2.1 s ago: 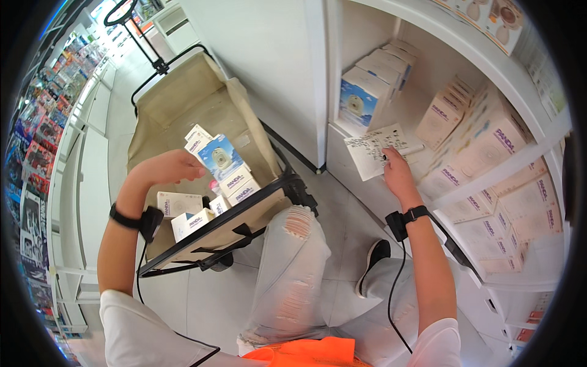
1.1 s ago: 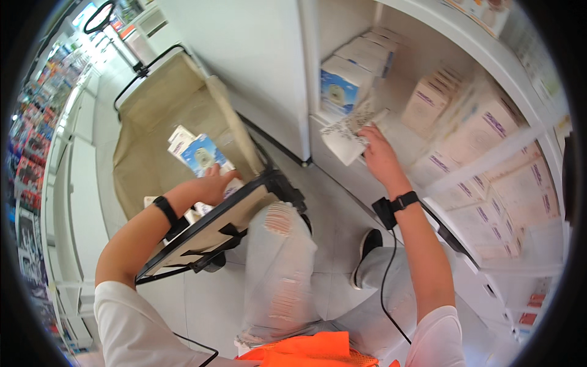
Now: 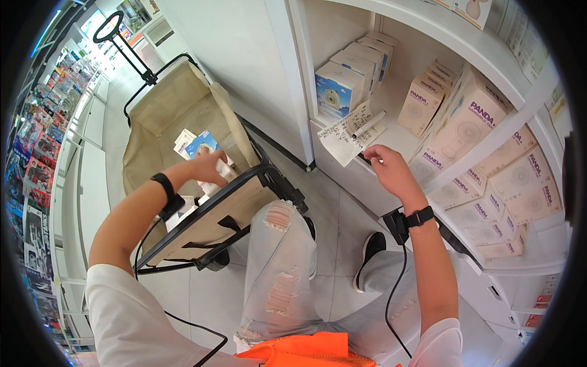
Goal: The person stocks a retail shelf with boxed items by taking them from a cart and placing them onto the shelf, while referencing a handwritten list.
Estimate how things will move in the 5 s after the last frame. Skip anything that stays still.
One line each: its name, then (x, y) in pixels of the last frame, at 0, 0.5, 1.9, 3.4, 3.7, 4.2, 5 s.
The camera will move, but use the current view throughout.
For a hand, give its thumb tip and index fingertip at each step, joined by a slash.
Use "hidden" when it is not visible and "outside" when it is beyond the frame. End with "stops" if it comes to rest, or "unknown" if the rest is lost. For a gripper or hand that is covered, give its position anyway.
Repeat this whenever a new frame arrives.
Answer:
handwritten paper list: (349, 134) (349, 134) (349, 134) (349, 134) (349, 134) (340, 128) (342, 159)
white marker pen: (370, 124) (370, 124) (370, 124) (370, 124) (370, 124) (372, 121) (347, 139)
bunch of three Panda fan boxes: (217, 174) (219, 119) (420, 129) (414, 128) stops
left hand: (223, 187)/(225, 161) (184, 165)/(194, 100) (401, 137)/(432, 106) (400, 90)/(410, 100) (365, 118)/(365, 116) (358, 134)/(354, 125) (331, 153)/(322, 144)
right hand: (375, 160)/(369, 154) (350, 164)/(353, 132) (379, 170)/(390, 151) (382, 166)/(391, 149) (375, 168)/(375, 156) (367, 166)/(363, 161) (370, 166)/(367, 162)

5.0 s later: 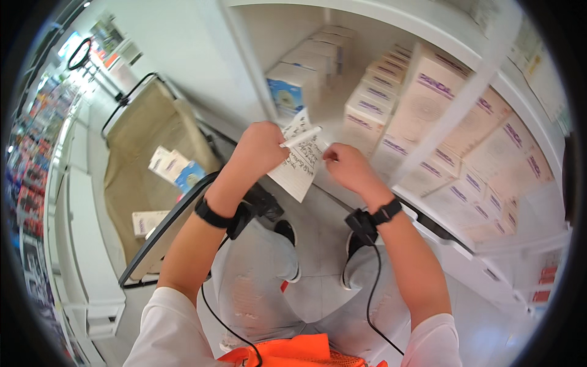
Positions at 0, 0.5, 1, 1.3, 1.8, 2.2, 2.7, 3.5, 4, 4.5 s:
handwritten paper list: (297, 159) (143, 159) (220, 121) (304, 113) outside (426, 5) outside stops
white marker pen: (302, 138) (145, 145) (224, 117) (304, 101) outside outside outside stops
blue and white fan box: (190, 177) (190, 177) (190, 177) (190, 177) (190, 177) (190, 177) (190, 177) (189, 173) (289, 96) (317, 74)
left hand: (287, 154)/(278, 145) (133, 169)/(130, 164) (198, 141)/(198, 132) (278, 120)/(275, 114) outside (405, 6)/outside (168, 147)/(168, 144) (185, 180)/(180, 158) (258, 117)/(278, 60) (310, 110)/(282, 76)
right hand: (330, 161)/(328, 158) (326, 171)/(325, 172) (312, 163)/(311, 162) (315, 134)/(309, 118) (328, 138)/(318, 135) (315, 145)/(309, 150) (312, 147)/(303, 136) (283, 151)/(284, 151) (284, 131)/(308, 57) (327, 102)/(363, 62)

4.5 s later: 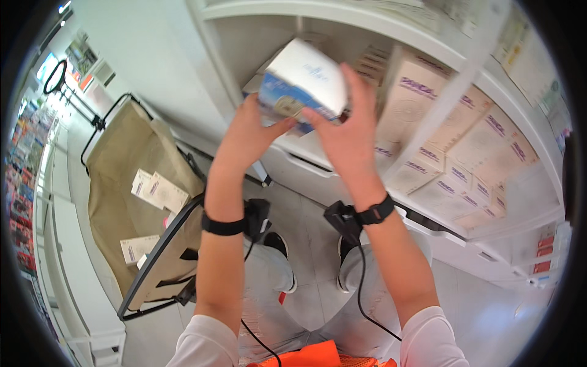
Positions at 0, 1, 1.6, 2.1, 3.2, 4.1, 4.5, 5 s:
blue and white fan box: (303, 87) (296, 76) (311, 29) (317, 23) (307, 27) stops
blue and white fan box: (145, 265) (145, 265) (145, 265) (145, 265) (145, 265) (150, 265) (141, 242) (126, 182)
left hand: (292, 121)/(261, 89) (291, 113)/(265, 100) (283, 97)/(272, 86) (264, 103)/(265, 96) (175, 118)/(178, 83) (161, 254)/(163, 254) (151, 271)/(159, 258) (102, 211)/(112, 175)
right hand: (309, 113)/(344, 69) (304, 96)/(336, 45) (316, 24)/(332, 7) (319, 22)/(332, 2) (288, 46)/(300, 46) (276, 138)/(269, 128) (264, 148)/(256, 151) (240, 168)/(234, 150)

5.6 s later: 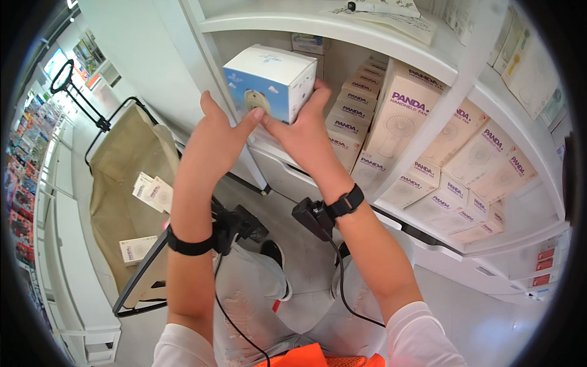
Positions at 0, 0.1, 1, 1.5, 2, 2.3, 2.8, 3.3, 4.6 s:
blue and white fan box: (271, 83) (280, 79) (304, 35) (306, 34) (295, 36) stops
pair of Panda fan boxes: (163, 245) (163, 245) (163, 245) (163, 245) (163, 245) (163, 245) (163, 245) (165, 253) (207, 213)
left hand: (261, 116)/(218, 77) (262, 106)/(224, 102) (288, 81)/(289, 73) (289, 82)/(297, 74) (277, 86)/(284, 77) (276, 83)/(280, 79) (169, 230)/(165, 218) (178, 237)/(178, 248) (180, 184)/(191, 188)
right hand: (259, 118)/(305, 80) (270, 108)/(311, 76) (306, 40)/(334, 24) (323, 55)/(324, 55) (299, 61)/(304, 63) (296, 72)/(291, 72) (236, 185)/(229, 185) (244, 189)/(243, 195) (249, 227)/(228, 167)

